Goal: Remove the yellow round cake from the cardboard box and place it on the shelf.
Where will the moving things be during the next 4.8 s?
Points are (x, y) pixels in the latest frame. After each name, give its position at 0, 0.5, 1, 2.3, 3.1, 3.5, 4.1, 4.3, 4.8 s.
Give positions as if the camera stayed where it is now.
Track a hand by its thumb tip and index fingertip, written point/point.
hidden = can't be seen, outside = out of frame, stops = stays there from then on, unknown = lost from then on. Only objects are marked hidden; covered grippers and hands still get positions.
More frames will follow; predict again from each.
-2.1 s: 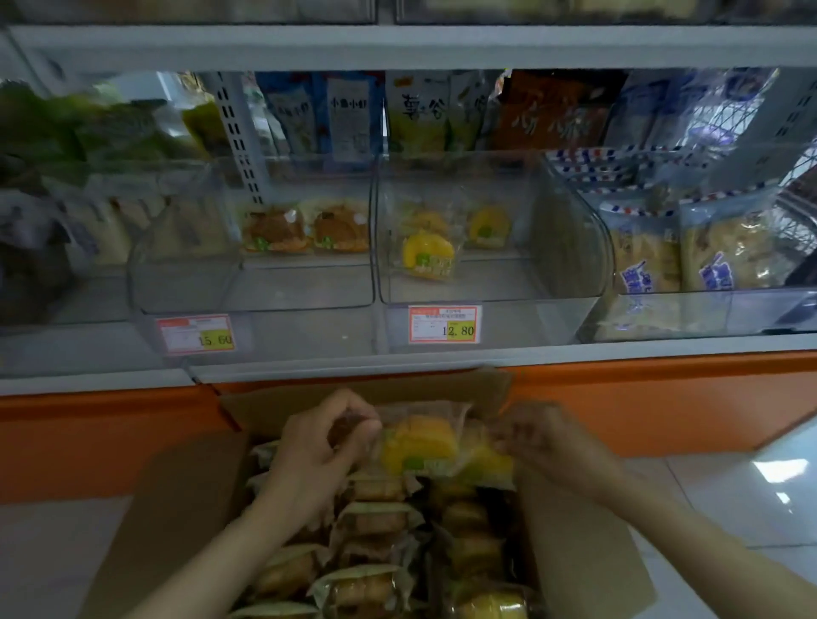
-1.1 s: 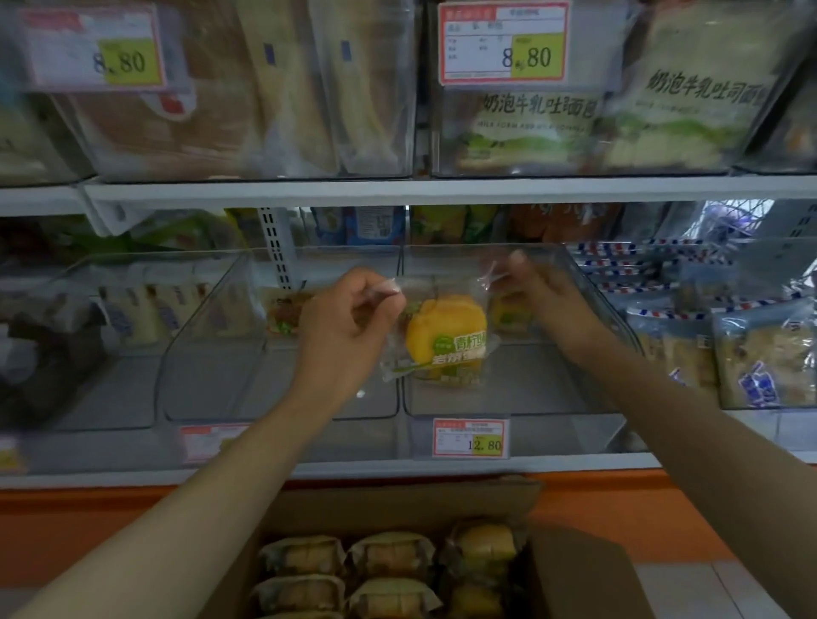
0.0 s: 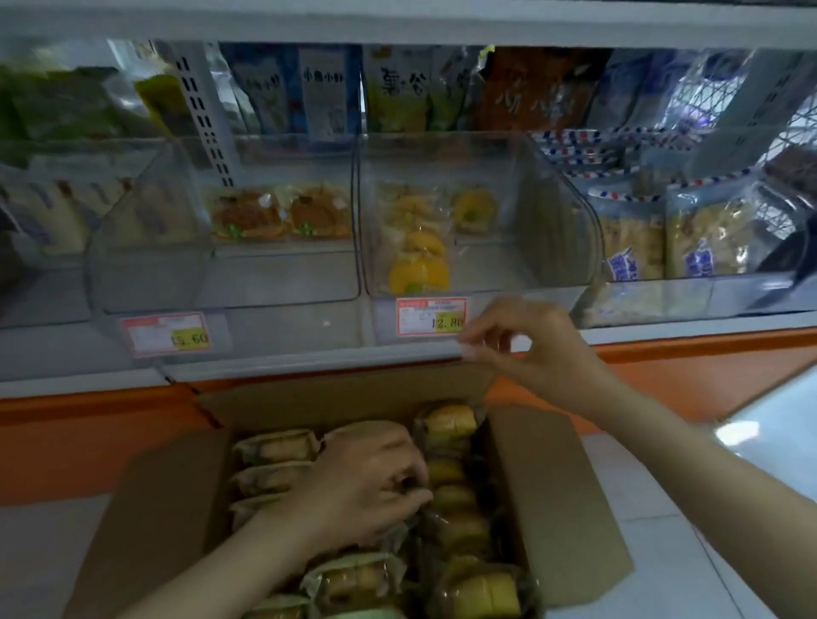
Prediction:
yellow round cake in clear wrapper: (449, 422) (450, 425) (460, 398) (437, 280) (437, 280) (437, 280) (437, 280) (437, 280) hidden
yellow round cake in clear wrapper: (483, 596) (483, 598) (434, 514) (436, 228) (435, 255) (431, 253) (430, 267) stops
brown cake in cream wrapper: (275, 582) (275, 582) (275, 582) (275, 582) (275, 582) (275, 582) (275, 582) (275, 582) (245, 579)
left hand: (434, 488)/(424, 476) (460, 589)/(461, 566) (388, 488)/(392, 487) (382, 215)/(384, 209) (435, 294)/(439, 258) (446, 290)/(441, 267) (456, 300)/(450, 270) (423, 389)/(429, 378) (341, 603)/(353, 546)
right hand: (463, 348)/(460, 339) (461, 437)/(457, 405) (489, 402)/(484, 370) (470, 204)/(451, 164) (467, 258)/(458, 254) (459, 235)/(462, 235) (463, 256)/(458, 247) (476, 296)/(473, 283) (390, 511)/(381, 478)

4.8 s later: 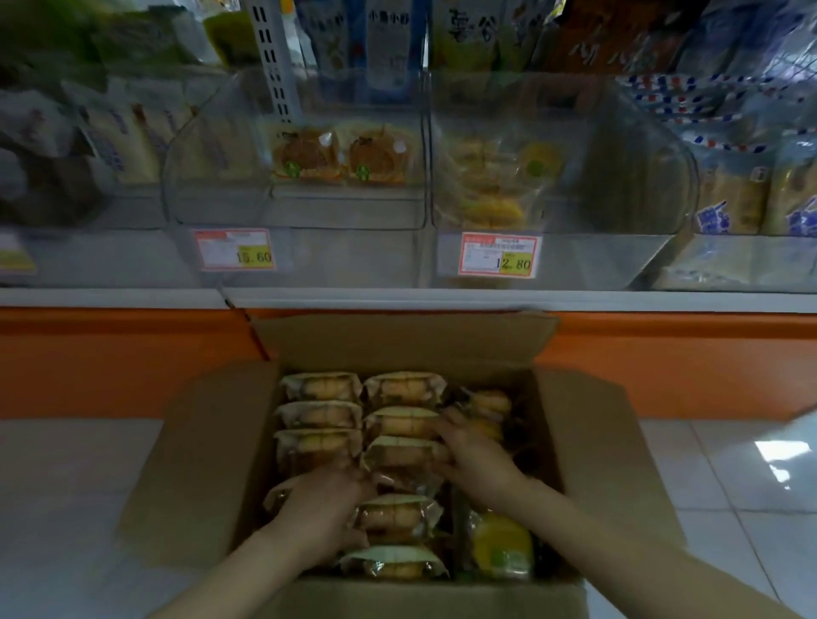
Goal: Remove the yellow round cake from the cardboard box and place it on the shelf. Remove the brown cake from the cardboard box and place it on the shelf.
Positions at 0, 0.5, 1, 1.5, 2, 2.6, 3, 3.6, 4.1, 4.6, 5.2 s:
brown cake in cream wrapper: (403, 424) (397, 402) (290, 127) (315, 167) (310, 160) (304, 152) stops
brown cake in cream wrapper: (288, 498) (358, 441) (154, 185) (169, 170) (233, 145) (315, 191) (311, 181) stops
brown cake in cream wrapper: hidden hidden hidden hidden hidden hidden hidden (314, 493) (65, 308) (14, 150) (190, 132)
brown cake in cream wrapper: (396, 516) (396, 516) (396, 516) (396, 516) (396, 516) (396, 516) (396, 516) (387, 496) (278, 281) (290, 200) (277, 206)
left hand: (376, 535)/(390, 486) (335, 452)/(333, 425) (49, 156)/(47, 121) (77, 140)/(75, 119) (144, 103)/(152, 82) (220, 212)/(226, 180) (251, 357)/(252, 344) (316, 496)/(319, 461) (107, 324)/(99, 265) (48, 172)/(39, 124) (223, 143)/(221, 104)
right hand: (428, 458)/(420, 426) (432, 398)/(436, 404) (324, 108)/(324, 102) (322, 143)/(325, 147) (200, 100)/(187, 66) (302, 170)/(303, 151) (238, 220)/(236, 206) (412, 505)/(403, 467) (339, 280)/(316, 209) (307, 199)/(302, 177) (262, 58)/(245, 55)

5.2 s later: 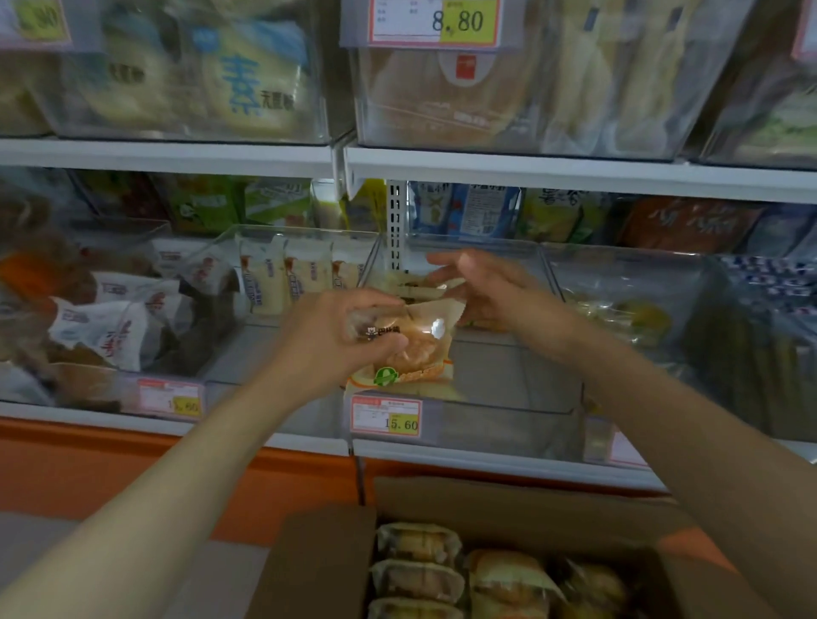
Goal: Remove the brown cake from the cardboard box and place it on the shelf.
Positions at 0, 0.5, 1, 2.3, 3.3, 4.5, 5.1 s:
brown cake in cream wrapper: (406, 345) (423, 337) (411, 347) (410, 339) stops
brown cake in cream wrapper: (415, 610) (415, 610) (415, 610) (415, 610) (415, 610) (355, 577) (269, 459)
brown cake in cream wrapper: (417, 581) (417, 581) (417, 581) (417, 581) (417, 581) (422, 580) (457, 346)
left hand: (409, 336)/(406, 300) (377, 347)/(377, 311) (382, 379)/(385, 350) (381, 387)/(383, 363) (358, 448)/(364, 412) outside/(335, 566) (233, 514)/(223, 442)
right hand: (450, 269)/(428, 260) (439, 329)/(434, 313) (438, 345)/(445, 336) (424, 369)/(436, 380) (431, 450)/(434, 445) (432, 605)/(424, 569) (496, 359)/(496, 359)

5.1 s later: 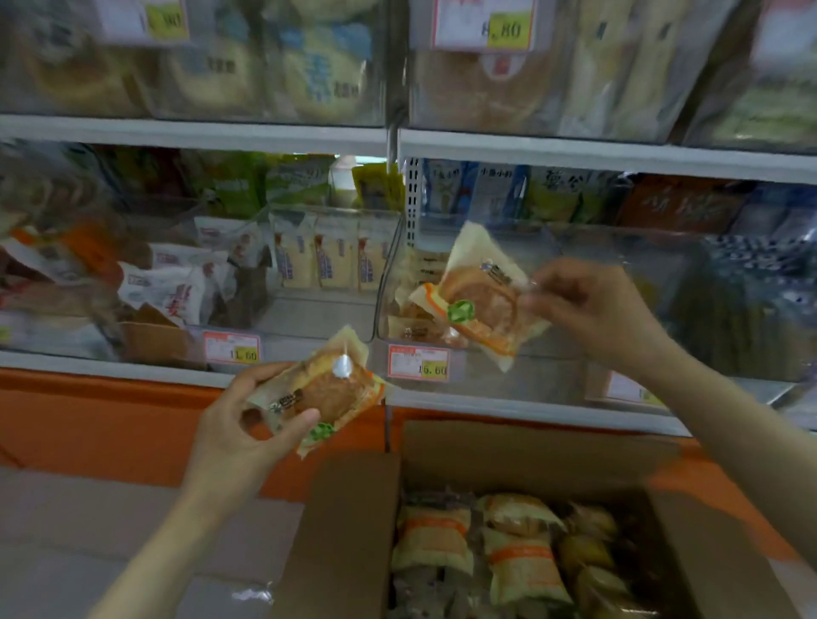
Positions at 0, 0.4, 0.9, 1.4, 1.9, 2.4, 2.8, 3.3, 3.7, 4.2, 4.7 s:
brown cake in cream wrapper: (325, 393) (317, 392) (395, 344) (517, 246) (508, 280) (510, 284) (500, 285) stops
brown cake in cream wrapper: (483, 300) (436, 321) (455, 325) (429, 343) stops
brown cake in cream wrapper: (434, 539) (434, 539) (434, 539) (434, 539) (434, 539) (434, 539) (445, 537) (458, 535) (471, 516) (457, 505) (486, 281)
brown cake in cream wrapper: (521, 514) (521, 514) (521, 514) (521, 514) (521, 514) (521, 514) (521, 514) (509, 510) (534, 477) (523, 464) (615, 323)
left hand: (316, 418)/(300, 368) (312, 418)/(296, 367) (389, 365)/(373, 314) (519, 254)/(505, 219) (504, 284)/(502, 263) (517, 270)/(510, 248) (484, 531)/(495, 508) (459, 545)/(466, 500) (472, 488)/(477, 485) (469, 522)/(477, 464) (478, 290)/(474, 249)
right hand: (518, 304)/(518, 304) (456, 318)/(453, 313) (452, 294)/(443, 293) (562, 278)/(560, 234) (539, 314)/(551, 260) (542, 309)/(557, 265) (533, 501)/(524, 477) (517, 522)/(517, 485) (550, 484)/(552, 469) (523, 491)/(538, 454) (652, 321)/(651, 304)

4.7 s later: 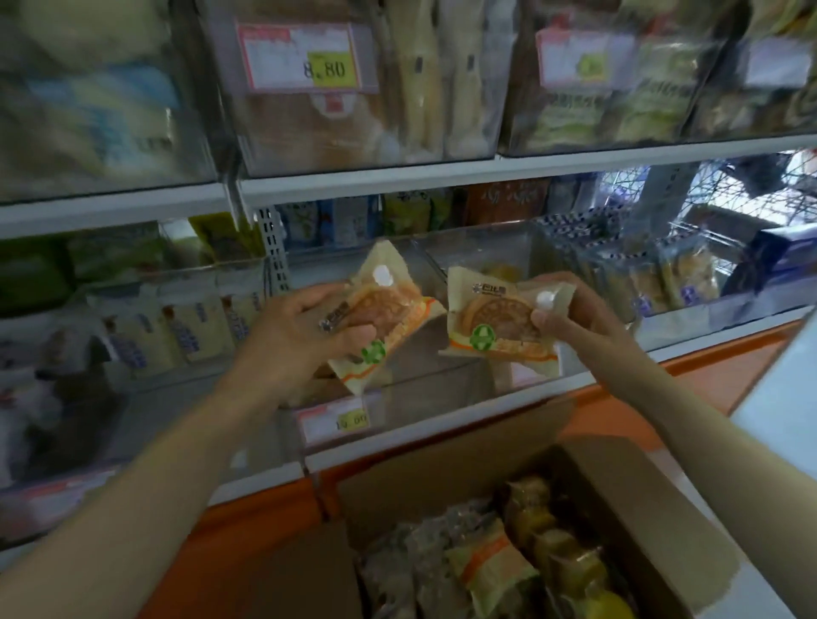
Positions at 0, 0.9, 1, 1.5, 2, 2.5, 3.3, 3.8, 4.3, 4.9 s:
brown cake in cream wrapper: (504, 322) (473, 334) (472, 335) (439, 314) (415, 309) (410, 327) (404, 342) stops
brown cake in cream wrapper: (493, 567) (493, 567) (493, 567) (493, 567) (493, 567) (493, 567) (487, 566) (466, 561) (425, 588) (402, 542)
brown cake in cream wrapper: outside outside outside outside outside outside outside outside outside (506, 549)
left hand: (377, 332)/(359, 288) (398, 326)/(400, 297) (401, 327)/(402, 299) (442, 322)/(442, 281) (414, 300)/(408, 279) (404, 334)/(395, 308) (414, 564)/(410, 543) (433, 609)/(422, 543) (430, 607)/(407, 577) (412, 557)/(394, 520)
right hand: (532, 312)/(525, 296) (503, 314)/(489, 299) (501, 316)/(488, 303) (459, 304)/(449, 275) (444, 377)/(448, 285) (441, 379)/(444, 290) (499, 556)/(474, 525) (475, 581)/(453, 536) outside (517, 521)/(519, 531)

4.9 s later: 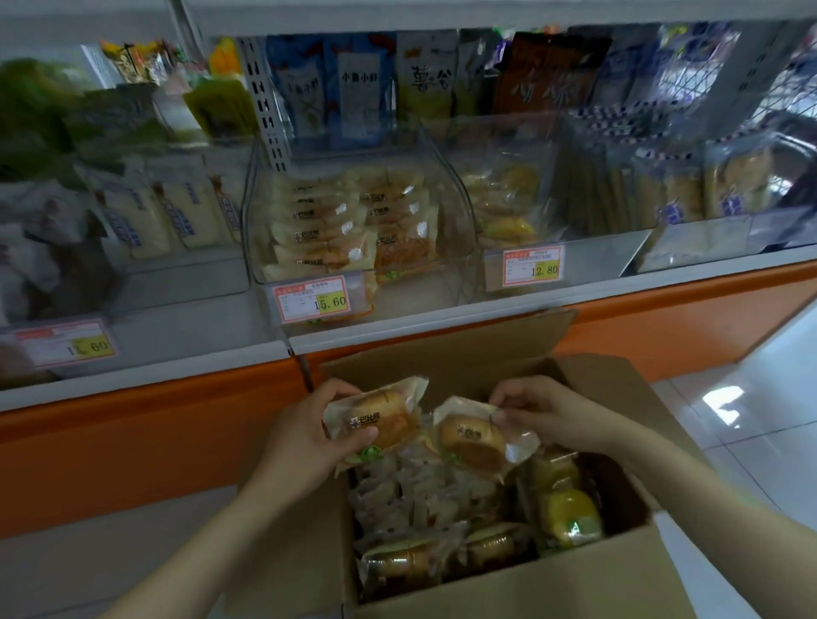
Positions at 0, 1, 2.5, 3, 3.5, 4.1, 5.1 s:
brown cake in cream wrapper: (377, 421) (378, 199) (418, 283) stops
brown cake in cream wrapper: (476, 438) (491, 276) (421, 225) (426, 245) (430, 245) (405, 243) (405, 243)
brown cake in cream wrapper: (402, 564) (402, 564) (402, 564) (402, 564) (402, 564) (402, 564) (405, 470)
left hand: (379, 429)/(367, 399) (378, 208)/(352, 164) (415, 217)/(410, 181) (419, 254)/(412, 233) (434, 250)/(434, 251) (401, 353)/(413, 331) (405, 479)/(397, 438)
right hand: (490, 414)/(490, 421) (509, 277)/(503, 239) (433, 215)/(434, 184) (458, 234)/(453, 201) (457, 239)/(452, 225) (457, 367)/(447, 361) (490, 455)/(483, 451)

